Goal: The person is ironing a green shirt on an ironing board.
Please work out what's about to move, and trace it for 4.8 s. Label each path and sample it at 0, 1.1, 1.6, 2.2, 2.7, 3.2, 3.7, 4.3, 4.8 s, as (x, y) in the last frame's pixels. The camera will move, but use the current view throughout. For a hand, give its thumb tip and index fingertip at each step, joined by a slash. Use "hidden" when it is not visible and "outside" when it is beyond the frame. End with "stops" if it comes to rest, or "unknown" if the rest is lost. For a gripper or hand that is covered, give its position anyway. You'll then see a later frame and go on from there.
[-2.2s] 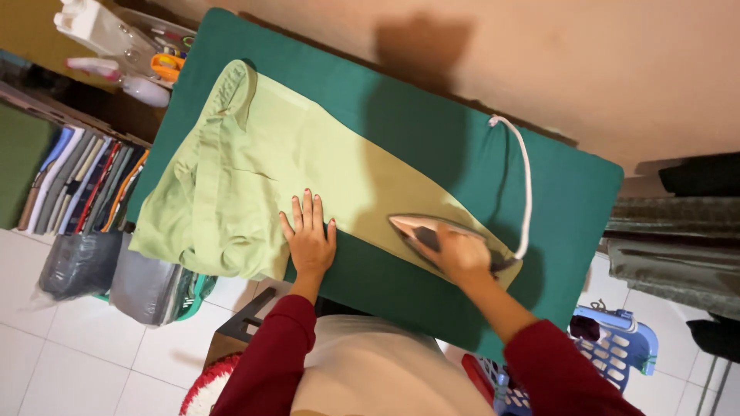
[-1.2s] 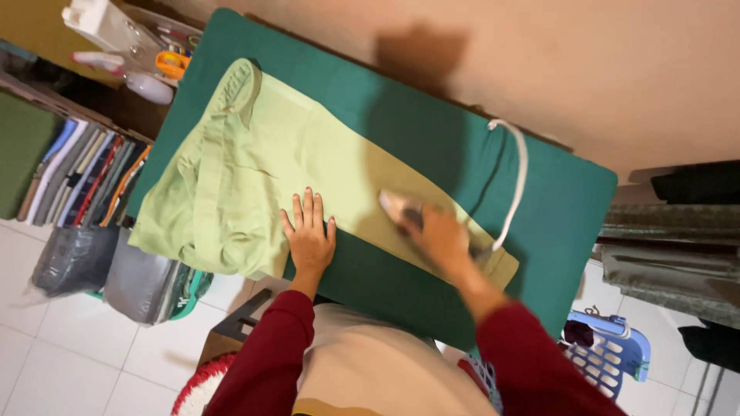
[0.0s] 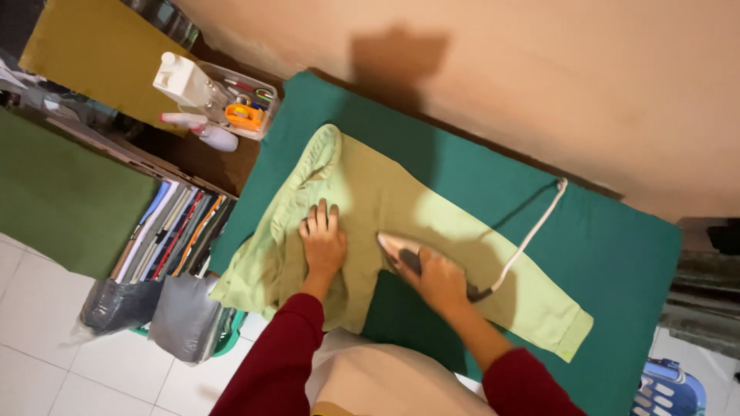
corded clothes iron: (420, 263) (393, 187) (407, 213) (408, 221) (393, 241) (379, 207) (435, 281) (406, 195) (463, 235)
left hand: (339, 229)/(333, 205) (339, 230)/(329, 208) (341, 232)/(330, 209) (337, 231)/(330, 212) (336, 231)/(327, 212) (337, 228)/(329, 210) (368, 207)/(357, 177) (365, 200)/(354, 173) (365, 199)/(354, 173)
right hand: (400, 263)/(423, 258) (378, 183)/(404, 181) (386, 213)/(413, 208) (389, 221)/(421, 216) (375, 240)/(402, 235) (364, 204)/(391, 198) (427, 278)/(446, 281) (403, 175)/(420, 185) (465, 214)/(483, 228)

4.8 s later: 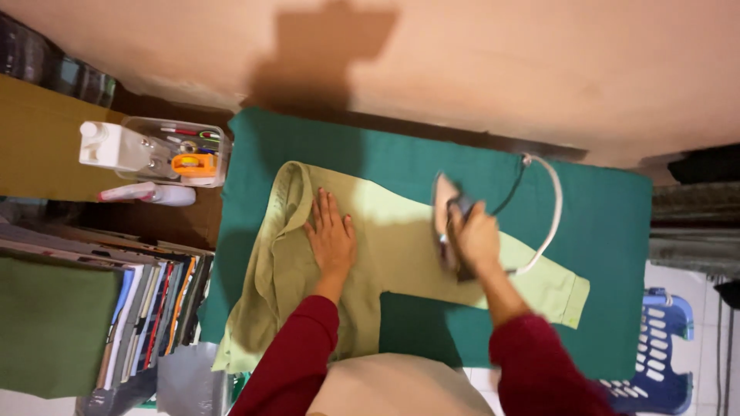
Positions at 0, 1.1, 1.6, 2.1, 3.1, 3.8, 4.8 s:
corded clothes iron: (454, 228) (474, 273) (541, 272) (542, 267) (571, 372) (610, 341) (597, 330)
left hand: (347, 218)/(329, 194) (383, 224)/(365, 196) (429, 251)/(421, 218) (430, 251)/(422, 219) (517, 293)/(523, 257) (553, 313)/(567, 285) (489, 291)/(494, 265)
right hand: (451, 208)/(472, 216) (478, 262)/(490, 267) (548, 252)/(564, 265) (547, 248)/(563, 259) (562, 365)/(579, 370) (601, 328)/(621, 335) (585, 328)/(599, 317)

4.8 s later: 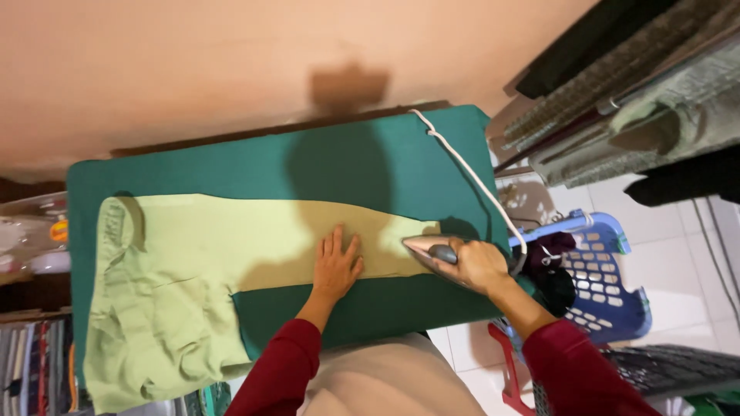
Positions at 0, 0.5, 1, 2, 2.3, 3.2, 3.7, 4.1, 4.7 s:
corded clothes iron: (451, 258) (427, 253) (395, 262) (328, 215) (328, 286) (241, 238) (224, 269) (190, 237) (184, 214)
left hand: (360, 259)/(356, 234) (279, 275)/(261, 260) (244, 286)/(228, 268) (236, 287)/(218, 271) (229, 289)/(213, 270) (189, 283)/(175, 267) (183, 285)/(165, 272) stops
right hand: (436, 260)/(454, 246) (415, 262)/(425, 246) (378, 277)/(389, 260) (308, 215)/(331, 201) (309, 298)/(322, 278) (225, 248)/(244, 229) (200, 279)/(226, 261) (164, 233)/(193, 222) (155, 213)/(186, 197)

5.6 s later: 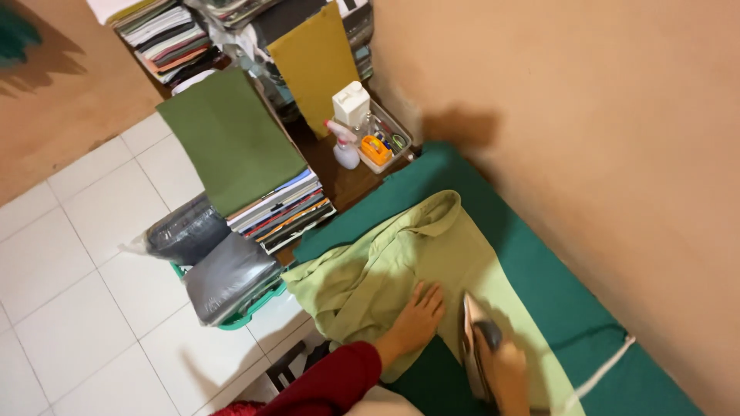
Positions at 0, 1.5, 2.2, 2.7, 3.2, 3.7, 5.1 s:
corded clothes iron: (482, 346) (488, 288) (506, 353) (488, 313) (502, 306) (494, 330) (471, 347)
left hand: (433, 320)/(439, 299) (420, 339)/(426, 319) (417, 340)/(424, 322) (415, 340)/(423, 319) (419, 337)/(425, 316) (421, 335)/(426, 315) (412, 335)/(418, 317)
right hand: (477, 332)/(498, 343) (480, 268)/(501, 275) (503, 341)/(527, 348) (483, 295)/(502, 302) (496, 288)/(517, 298) (488, 316)/(503, 326) (466, 345)/(489, 352)

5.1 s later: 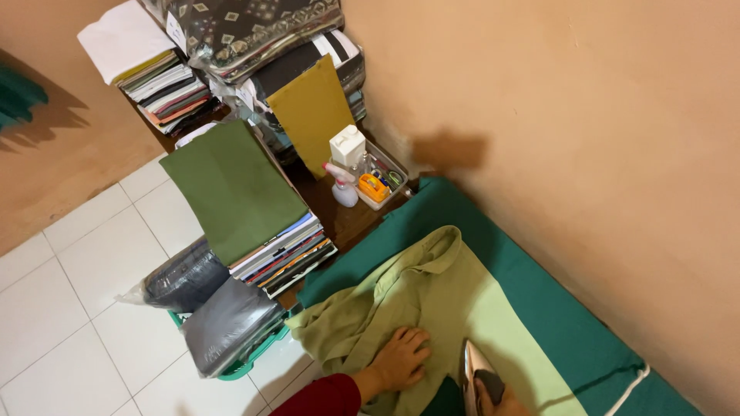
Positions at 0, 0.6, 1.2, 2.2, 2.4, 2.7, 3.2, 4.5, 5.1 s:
corded clothes iron: (482, 384) (490, 342) (499, 385) (490, 374) (489, 373) (483, 323) (499, 383) (484, 378) (485, 366)
right hand: (478, 381)/(501, 388) (481, 322)/(501, 328) (490, 376)/(513, 377) unknown

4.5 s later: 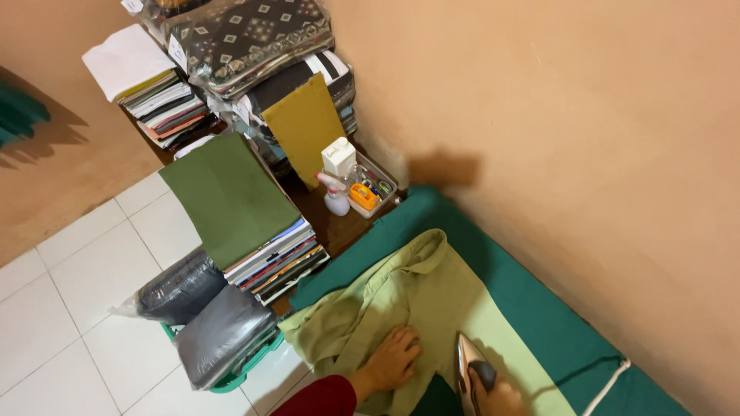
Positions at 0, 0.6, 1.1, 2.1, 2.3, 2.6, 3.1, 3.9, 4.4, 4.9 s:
corded clothes iron: (476, 377) (484, 374) (503, 331) outside outside outside outside outside stops
light green shirt: (419, 333) (419, 333) (419, 333) (419, 333) (419, 333) (419, 333) (406, 355) (402, 391) (328, 405) (544, 248)
left hand: (412, 367)/(418, 350) (413, 366)/(418, 346) (412, 374)/(416, 352) (475, 326)/(487, 311) (477, 332)/(485, 312) (473, 326)/(474, 302) (440, 290)/(432, 279) (387, 355)/(390, 346) (204, 252)/(199, 242) unknown
right hand: (470, 375)/(493, 378) (466, 342)/(486, 350) (478, 312)/(498, 318) outside outside outside outside outside outside outside

